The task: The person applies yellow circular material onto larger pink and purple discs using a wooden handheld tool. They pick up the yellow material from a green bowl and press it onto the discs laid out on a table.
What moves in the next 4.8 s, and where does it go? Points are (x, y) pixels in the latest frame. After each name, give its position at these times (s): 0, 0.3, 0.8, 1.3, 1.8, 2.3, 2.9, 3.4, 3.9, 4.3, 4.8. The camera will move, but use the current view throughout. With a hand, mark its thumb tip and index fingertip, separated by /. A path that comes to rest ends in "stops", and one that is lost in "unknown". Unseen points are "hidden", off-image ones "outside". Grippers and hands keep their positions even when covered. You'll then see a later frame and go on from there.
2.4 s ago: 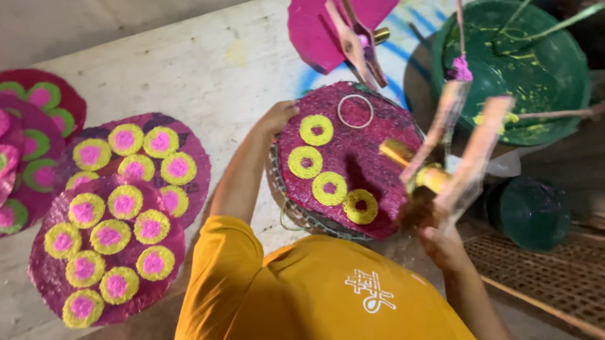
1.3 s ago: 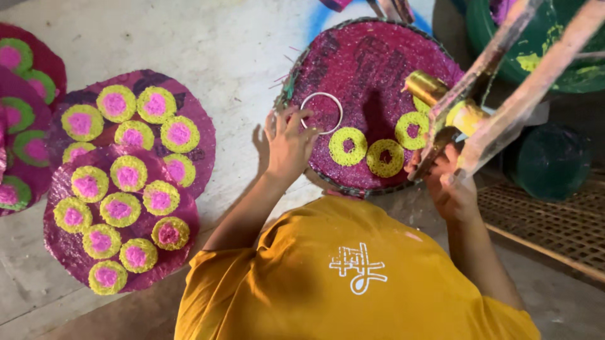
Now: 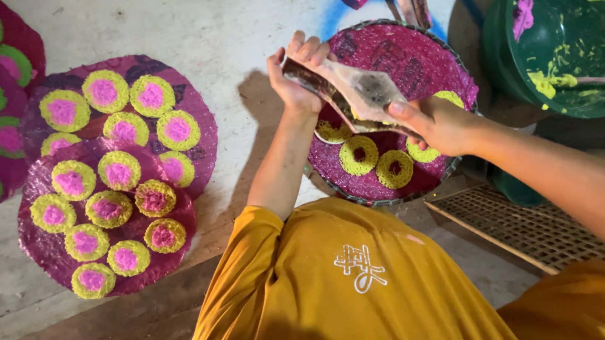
wooden press half with brass barrel: (342, 109) (331, 100) (385, 110) (465, 95) (399, 103) (358, 83) (364, 74) (406, 82) (493, 116) (484, 157) (466, 221)
wooden press half with white plunger: (369, 93) (354, 86) (413, 91) (515, 99) (434, 88) (379, 64) (386, 56) (426, 62) (525, 116) (510, 153) (528, 254)
white ring mold: (331, 127) (331, 127) (331, 127) (343, 104) (365, 92) (365, 92) (365, 92) (365, 92) (365, 85) (396, 123) (382, 112)
left hand: (280, 47)/(293, 54) (261, 33)/(279, 43) (317, 58)/(343, 57) (340, 134)/(342, 69) (352, 32)/(386, 15) (285, 9)/(312, 26) outside/(318, 19) (333, 21)/(361, 27) (368, 109)/(352, 52) (398, 152)/(417, 91) (455, 211)/(460, 208)
right hand: (393, 106)/(411, 136) (376, 100)/(387, 124) (446, 107)/(443, 138) (543, 135)/(472, 115) (467, 114)/(428, 137) (400, 75)/(412, 112) (406, 70)/(404, 81) (456, 69)/(462, 103) (543, 159)/(479, 148) (495, 195)/(474, 198) (565, 257)/(579, 206)

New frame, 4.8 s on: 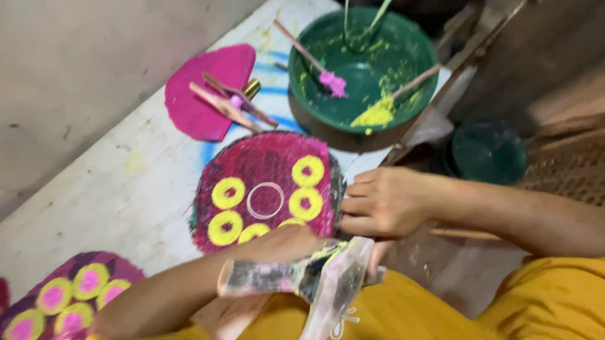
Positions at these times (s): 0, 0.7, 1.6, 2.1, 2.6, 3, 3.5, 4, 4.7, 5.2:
wooden press half with brass barrel: (310, 276) (316, 197) (325, 99) (367, 109) (327, 102) (341, 97) (329, 92) (330, 102) (312, 103) (326, 89)
wooden press half with white plunger: (340, 288) (483, 162) (310, 47) (375, 66) (325, 47) (333, 36) (315, 31) (320, 28) (303, 43) (317, 29)
wooden spatula for yellow dough: (408, 87) (408, 87) (450, 56) (430, 80) (400, 82) (379, 78) (363, 65) (345, 64) (366, 90) (371, 79)
left hand: (320, 265)/(331, 258) (343, 206)/(334, 195) (340, 89)/(320, 79) (375, 102)/(356, 86) (347, 101)/(334, 91) (352, 99)/(338, 90) (344, 89)/(324, 77) (343, 100)/(327, 87) (331, 99)/(317, 90) (339, 91)/(301, 60)
right hand: (372, 274)/(362, 225) (502, 145)/(492, 130) (475, 53)/(464, 57) (443, 81)/(427, 73) (429, 97)/(410, 76) (404, 87)/(403, 104) (397, 82)/(396, 83) (387, 80)/(385, 99) (393, 98)/(402, 116) (403, 91)/(390, 78)

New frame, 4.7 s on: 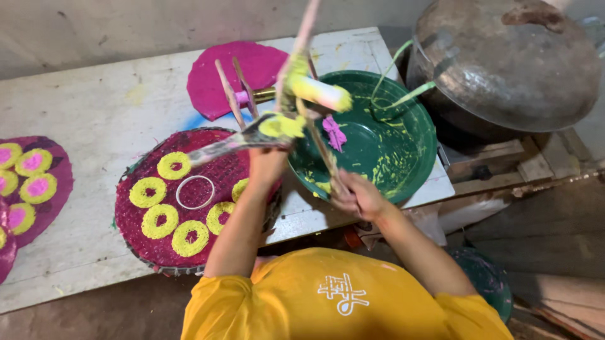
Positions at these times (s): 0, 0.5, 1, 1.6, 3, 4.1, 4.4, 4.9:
wooden press half with brass barrel: (274, 129) (281, 125) (284, 125) (288, 150) (148, 238) (196, 193) (177, 190) (177, 183)
wooden press half with white plunger: (293, 76) (297, 70) (299, 76) (311, 99) (161, 258) (216, 180) (192, 168) (190, 168)
wooden spatula for yellow dough: (321, 146) (333, 139) (325, 161) (340, 164) (359, 155) stops
left hand: (293, 136)/(287, 121) (294, 132)/(269, 88) (300, 124)/(269, 85) (291, 138)/(275, 103) (165, 264)/(184, 239) (129, 154)/(176, 144) (112, 128)/(134, 134) (132, 141)/(143, 146)
right hand: (341, 167)/(339, 188) (353, 166)/(349, 148) (344, 182)/(338, 165) (359, 170)/(351, 161) (155, 263)/(157, 257) (221, 206)/(217, 209) (222, 178)/(226, 215) (201, 176)/(223, 205)

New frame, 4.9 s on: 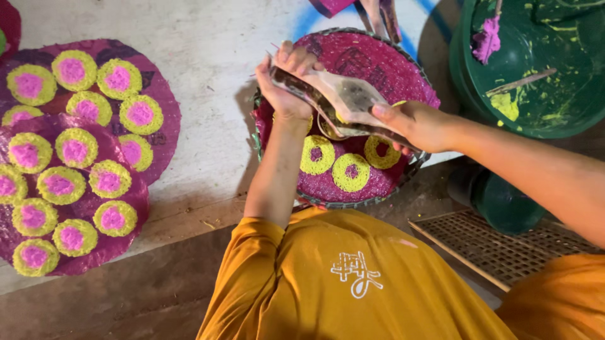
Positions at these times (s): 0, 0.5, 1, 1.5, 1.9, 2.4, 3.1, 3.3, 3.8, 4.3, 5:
wooden press half with brass barrel: (336, 115) (330, 104) (380, 103) (437, 100) (459, 113) (466, 114) (363, 85) (369, 90) (360, 86) (388, 78) (415, 66)
wooden press half with white plunger: (355, 97) (349, 86) (400, 81) (474, 100) (497, 117) (503, 122) (378, 65) (384, 69) (372, 65) (402, 59) (438, 59)
white ring mold: (337, 122) (337, 122) (337, 122) (342, 118) (372, 97) (377, 93) (365, 95) (365, 95) (365, 95) (365, 95) (372, 97)
left hand: (265, 56)/(282, 64) (263, 38)/(280, 48) (300, 51)/(330, 50) (344, 142)/(343, 83) (365, 126)/(368, 60) (391, 102)/(380, 49) (307, 12)/(316, 29) (319, 20)/(324, 41) (310, 13)/(313, 31) (349, 17)/(360, 32) (364, 58)/(355, 58)
right hand: (376, 109)/(390, 142) (371, 100)/(380, 121) (424, 97)/(433, 126) (496, 139)/(441, 139) (512, 160)/(451, 151) (524, 158)/(466, 152) (403, 70)/(411, 109) (411, 72)/(426, 107) (396, 71)/(402, 95) (427, 68)/(433, 99) (461, 77)/(447, 105)

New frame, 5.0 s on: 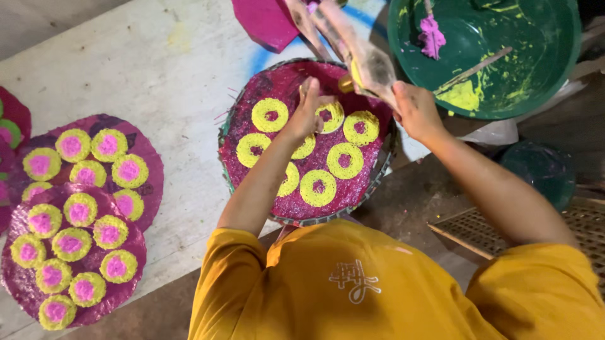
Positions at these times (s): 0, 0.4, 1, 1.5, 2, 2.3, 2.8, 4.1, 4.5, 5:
wooden press half with brass barrel: (357, 79) (389, 92) (427, 118) (378, 149) (329, 275) (371, 254) (449, 126) (415, 100) (386, 82) (418, 107)
wooden press half with white plunger: (376, 68) (412, 92) (451, 118) (402, 150) (365, 292) (445, 269) (590, 67) (411, 33) (373, 12) (450, 37)
white ring mold: (326, 115) (325, 114) (317, 108) (307, 88) stops
wooden spatula for yellow dough: (475, 69) (475, 69) (475, 69) (475, 69) (475, 69) (475, 69) hidden (468, 98) (526, 89) (531, 72)
left hand: (309, 82)/(311, 82) (324, 141)/(339, 124) (329, 125)/(300, 82) (348, 163)/(365, 118) (341, 262)/(359, 250) (352, 240)/(375, 225) (444, 144)/(467, 133) (437, 73)/(425, 57) (415, 84)/(405, 70) (438, 95)/(411, 52)
right hand: (401, 80)/(400, 108) (432, 117)/(403, 135) (458, 150)/(421, 149) (404, 189)/(405, 170) (405, 300)/(408, 248) (478, 280)/(464, 255) outside (481, 115)/(469, 106) (544, 94)/(541, 91) (545, 69)/(532, 67)

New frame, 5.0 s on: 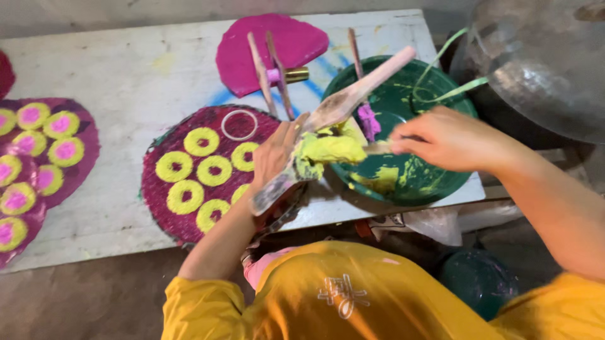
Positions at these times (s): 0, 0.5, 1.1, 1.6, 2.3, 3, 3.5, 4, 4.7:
wooden press half with brass barrel: (304, 157) (193, 170) (118, 186) (149, 181) (118, 149) (170, 147) (240, 195) (162, 279) (173, 281)
wooden press half with white plunger: (336, 108) (214, 121) (130, 133) (168, 138) (104, 87) (185, 96) (277, 152) (293, 184) (293, 192)
wooden spatula for yellow dough: (378, 148) (216, 182) (43, 214) (116, 196) (121, 184) (138, 185) (231, 197) stops
left hand: (322, 151)/(305, 111) (218, 178)/(213, 156) (150, 184)/(120, 148) (161, 178)/(154, 154) (141, 146)/(120, 124) (181, 150)/(150, 110) (243, 218)/(261, 208) (196, 260)/(206, 224) (194, 262)/(205, 236)
right hand: (392, 150)/(391, 147) (288, 184)/(276, 171) (192, 196)/(188, 183) (180, 202)/(178, 193) (201, 183)/(199, 171) (230, 179)/(229, 169) (302, 178)/(328, 131) (304, 182)/(311, 134) (301, 189)/(305, 147)

